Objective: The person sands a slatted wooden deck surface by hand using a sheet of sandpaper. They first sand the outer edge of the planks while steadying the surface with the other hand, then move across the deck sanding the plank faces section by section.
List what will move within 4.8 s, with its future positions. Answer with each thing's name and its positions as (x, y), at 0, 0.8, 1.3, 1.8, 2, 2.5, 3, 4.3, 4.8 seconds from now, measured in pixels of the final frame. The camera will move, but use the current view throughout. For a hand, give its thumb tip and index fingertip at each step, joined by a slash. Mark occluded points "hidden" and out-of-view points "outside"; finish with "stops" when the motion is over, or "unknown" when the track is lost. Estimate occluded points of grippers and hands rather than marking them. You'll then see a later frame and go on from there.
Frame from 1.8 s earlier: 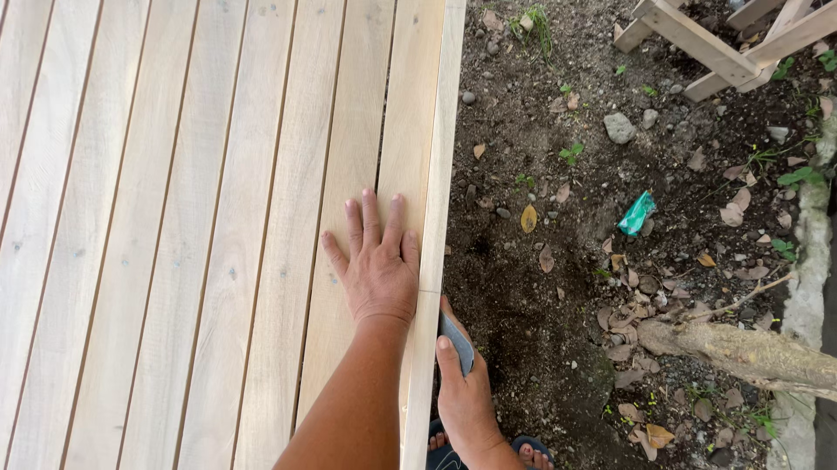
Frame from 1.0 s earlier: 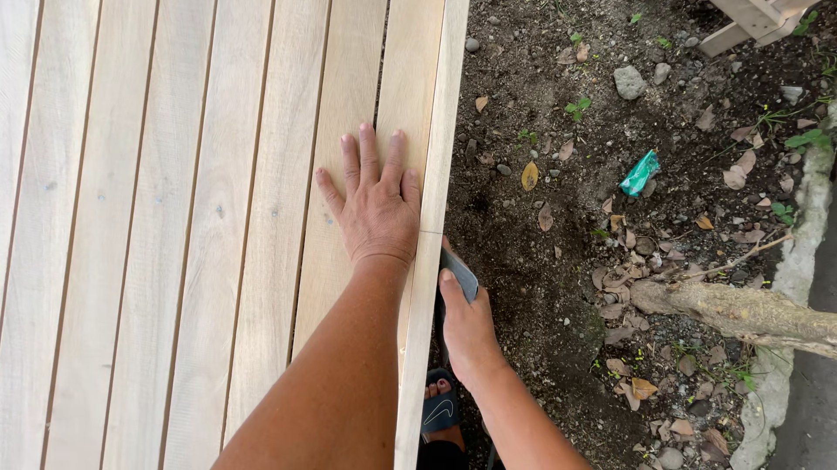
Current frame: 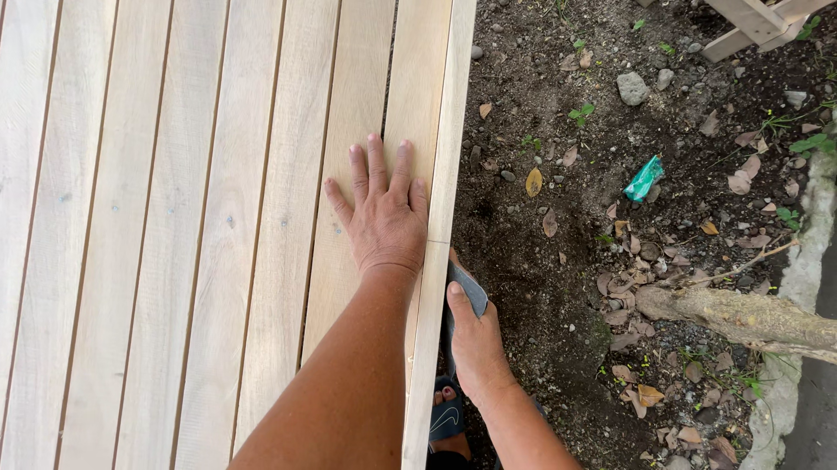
gray sandpaper sheet: (467, 290) (465, 252) (465, 248) (465, 248) (467, 290) (467, 293) (464, 298) (465, 291) (467, 269)
right hand: (453, 285)/(443, 259) (445, 244)/(426, 250) (446, 240)/(424, 247) (448, 242)/(429, 249) (454, 280)/(440, 258) (453, 281)/(445, 253) (449, 285)/(445, 252) (449, 278)/(445, 249) (450, 259)/(440, 243)

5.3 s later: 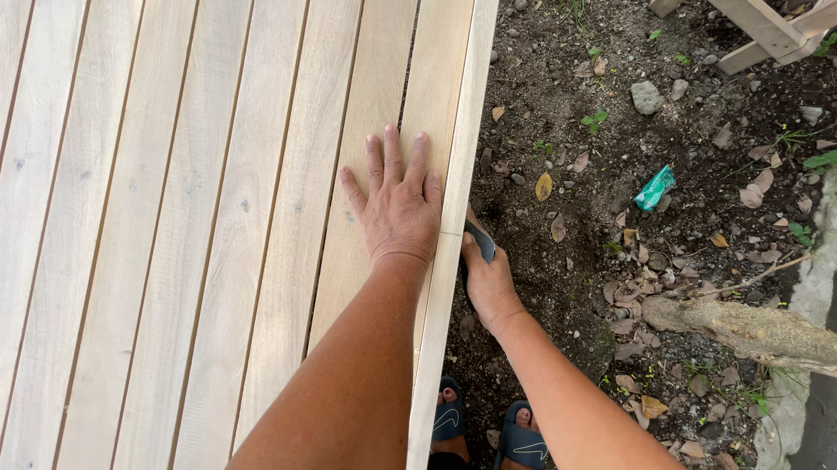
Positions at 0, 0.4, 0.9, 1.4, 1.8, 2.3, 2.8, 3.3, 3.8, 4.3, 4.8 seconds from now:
gray sandpaper sheet: (480, 243) (478, 266) (480, 247) (479, 240) (483, 237) (484, 235) (482, 245) (481, 267) (480, 265) (472, 276) (479, 263)
left hand: (435, 171)/(420, 137) (435, 172)/(420, 136) (424, 179)/(400, 139) (414, 238)/(349, 204) (428, 235)/(407, 182) stops
right hand: (465, 235)/(453, 229) (460, 254)/(456, 232) (465, 241)/(451, 230) (463, 234)/(445, 235) (467, 234)/(447, 231) (468, 227)/(449, 218) (466, 236)/(449, 222) (465, 258)/(447, 243) (469, 253)/(456, 228) (463, 259)/(436, 254) (466, 246)/(467, 210)

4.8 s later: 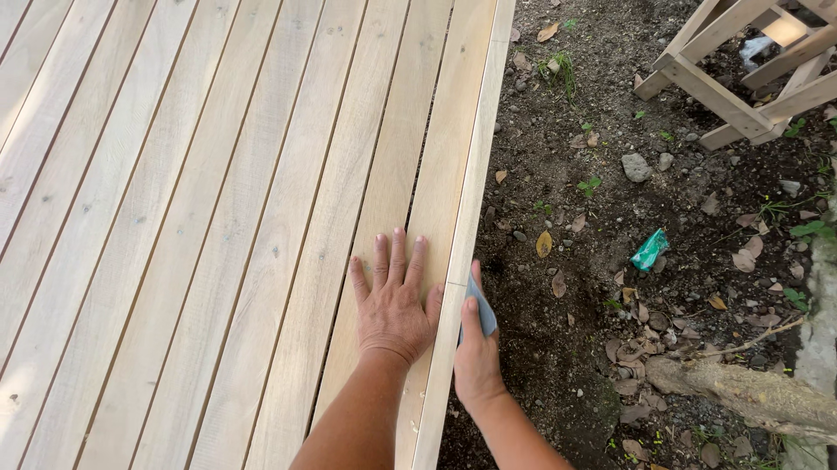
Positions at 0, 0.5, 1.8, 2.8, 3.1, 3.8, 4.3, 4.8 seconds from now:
gray sandpaper sheet: (481, 311) (489, 281) (492, 260) (505, 141) (483, 290) (473, 339) (443, 453) (439, 454)
left hand: (440, 286)/(417, 237) (440, 282)/(418, 232) (443, 267)/(432, 220) (466, 142)/(462, 105) (468, 141)/(463, 102) (459, 156)/(449, 117) (414, 299)/(404, 255) (392, 341)/(388, 299)
right hand: (470, 295)/(471, 263) (481, 268)/(464, 255) (482, 245)/(453, 252) (496, 119)/(463, 137) (476, 266)/(451, 274) (472, 292)/(462, 274) (434, 448)/(448, 387) outside/(409, 441)

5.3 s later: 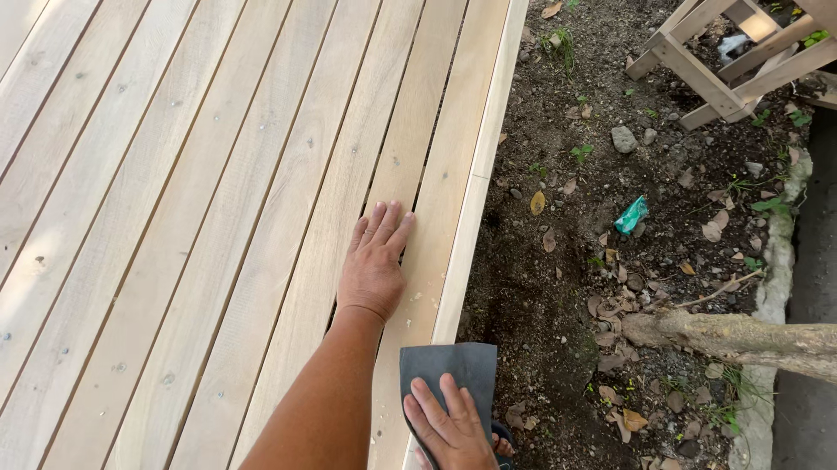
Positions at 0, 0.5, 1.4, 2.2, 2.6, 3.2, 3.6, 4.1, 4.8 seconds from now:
gray sandpaper sheet: (449, 389) (445, 398) (459, 340) (446, 314) (442, 428) (463, 371) (461, 374) (477, 295) (454, 370)
left hand: (387, 252)/(409, 212) (379, 270)/(395, 227) (375, 298)/(389, 252) (377, 300)/(389, 252) (409, 293)/(405, 248) (433, 289)/(407, 247) stops
right hand: (414, 424)/(406, 381) (418, 438)/(404, 389) (430, 375)/(418, 330) (425, 347)/(438, 300) (434, 424)/(449, 374) (454, 346)/(416, 351) (456, 342)/(431, 329) (471, 268)/(442, 265) (453, 354)/(409, 353)

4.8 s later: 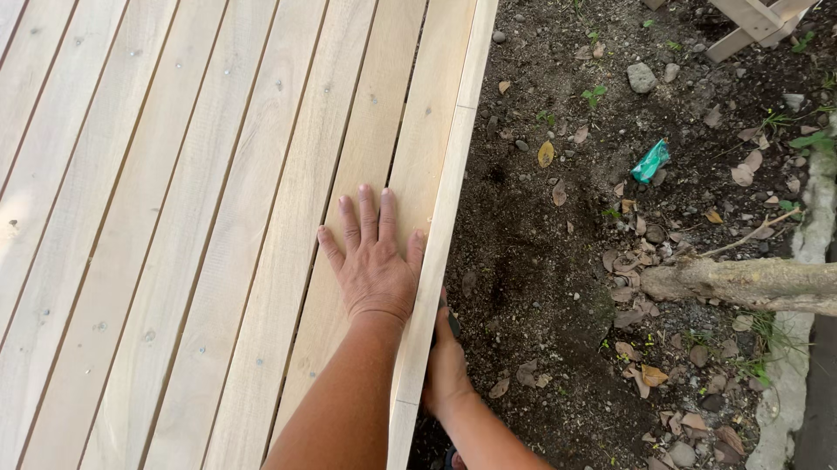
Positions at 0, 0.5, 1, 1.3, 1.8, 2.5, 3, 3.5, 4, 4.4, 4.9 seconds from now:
gray sandpaper sheet: (449, 322) (445, 357) (436, 385) (430, 443) (434, 420) (432, 425) (432, 455) (430, 469) (433, 441) (436, 447) (436, 428)
left hand: (420, 230)/(383, 190) (408, 236)/(382, 198) (401, 296)/(385, 251) stops
right hand: (446, 304)/(402, 308) (438, 351)/(412, 342) (429, 382)/(410, 372) (422, 422)/(414, 407) (424, 416)/(410, 410) (425, 420)/(418, 392) (422, 445)/(419, 406) (422, 446)/(419, 405) (423, 422)/(413, 400) (424, 428)/(407, 422) (426, 418)/(409, 410)

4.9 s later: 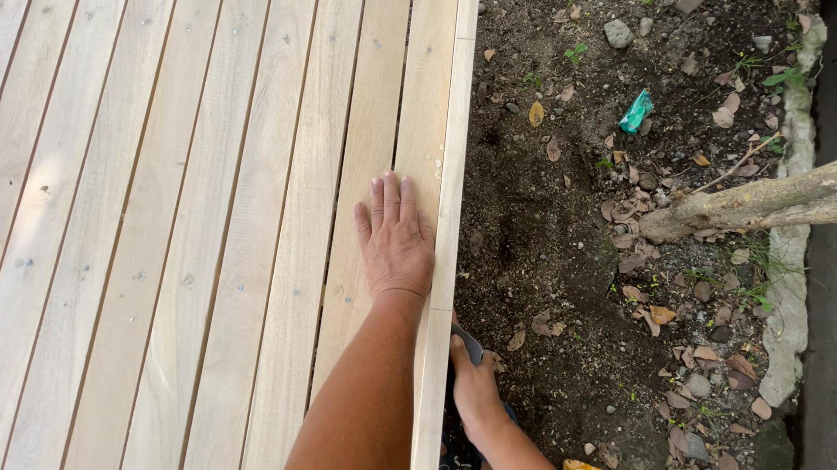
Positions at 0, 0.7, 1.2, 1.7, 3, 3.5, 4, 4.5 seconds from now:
gray sandpaper sheet: (467, 346) (469, 346) (471, 355) (472, 349) (469, 351) (469, 352) (467, 342) (470, 312)
right hand: (457, 335)/(438, 336) (462, 333)/(440, 329) (466, 345)/(444, 343) (466, 340)/(449, 339) (461, 342)/(450, 353) (460, 341)/(444, 344) (456, 333)/(448, 319) (464, 313)/(445, 303)

